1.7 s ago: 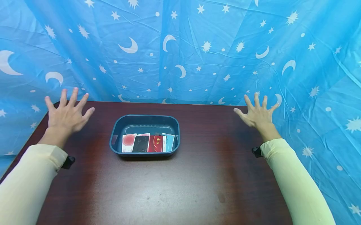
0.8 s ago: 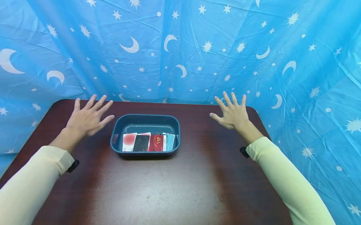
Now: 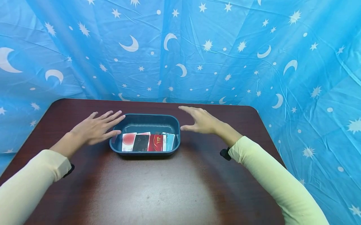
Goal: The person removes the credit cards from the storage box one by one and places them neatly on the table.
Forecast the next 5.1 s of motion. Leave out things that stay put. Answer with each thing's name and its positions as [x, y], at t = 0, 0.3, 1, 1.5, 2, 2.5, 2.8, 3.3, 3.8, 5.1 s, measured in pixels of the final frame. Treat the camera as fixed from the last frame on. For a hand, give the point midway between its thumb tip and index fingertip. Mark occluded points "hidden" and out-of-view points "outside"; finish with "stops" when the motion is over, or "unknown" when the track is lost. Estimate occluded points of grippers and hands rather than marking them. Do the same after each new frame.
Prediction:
red VIP card: [156, 143] [156, 143] [156, 143] [156, 143] [156, 143] [156, 143] [155, 143] [156, 143] [156, 142] [161, 129]
right hand: [176, 118] [170, 121] [162, 127] [159, 128] [156, 132] [155, 134] [155, 134] [154, 134] [151, 132] [160, 120]

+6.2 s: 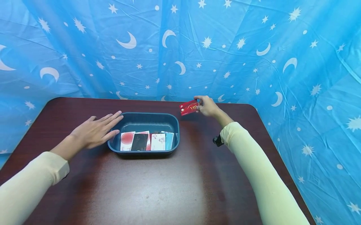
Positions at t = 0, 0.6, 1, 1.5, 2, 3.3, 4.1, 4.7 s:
red VIP card: [190, 108] [191, 114] stops
right hand: [191, 102] [193, 110] [195, 112] [196, 113] [195, 113] [187, 105] [163, 111] [153, 127]

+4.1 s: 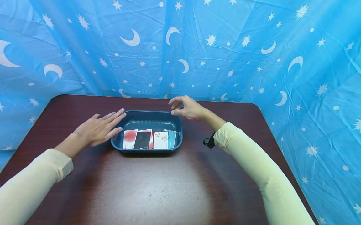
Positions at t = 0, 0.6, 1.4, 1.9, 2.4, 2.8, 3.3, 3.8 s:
right hand: [166, 109] [156, 125] [154, 131] stops

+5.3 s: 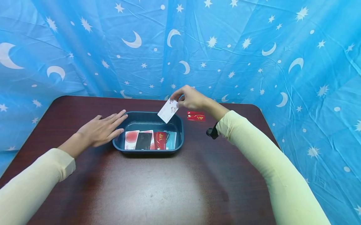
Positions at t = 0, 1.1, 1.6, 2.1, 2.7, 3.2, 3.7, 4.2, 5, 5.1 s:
white patterned card: [168, 111] [202, 100] [213, 105] [216, 111] [216, 115] stops
right hand: [170, 103] [205, 95] [215, 100] [219, 107] [220, 113] [219, 115] [218, 116] [217, 118] [215, 114] [212, 113]

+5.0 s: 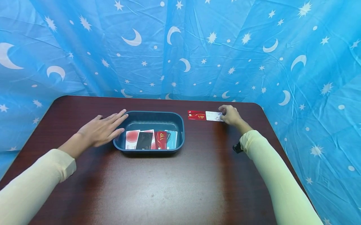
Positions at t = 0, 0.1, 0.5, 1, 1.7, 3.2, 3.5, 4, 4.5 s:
right hand: [216, 113] [212, 111] [199, 106] [183, 105] [166, 111] [154, 128] stops

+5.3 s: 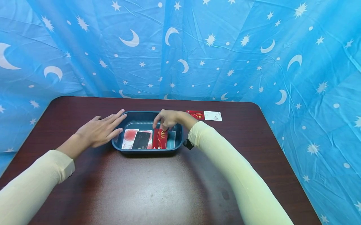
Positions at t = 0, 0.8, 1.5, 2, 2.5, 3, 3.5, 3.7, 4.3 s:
red VIP card: [160, 138] [165, 124] [180, 113] [192, 112] [197, 119] [197, 124] stops
right hand: [153, 129] [165, 115] [182, 107] [195, 108] [199, 115] [200, 121] stops

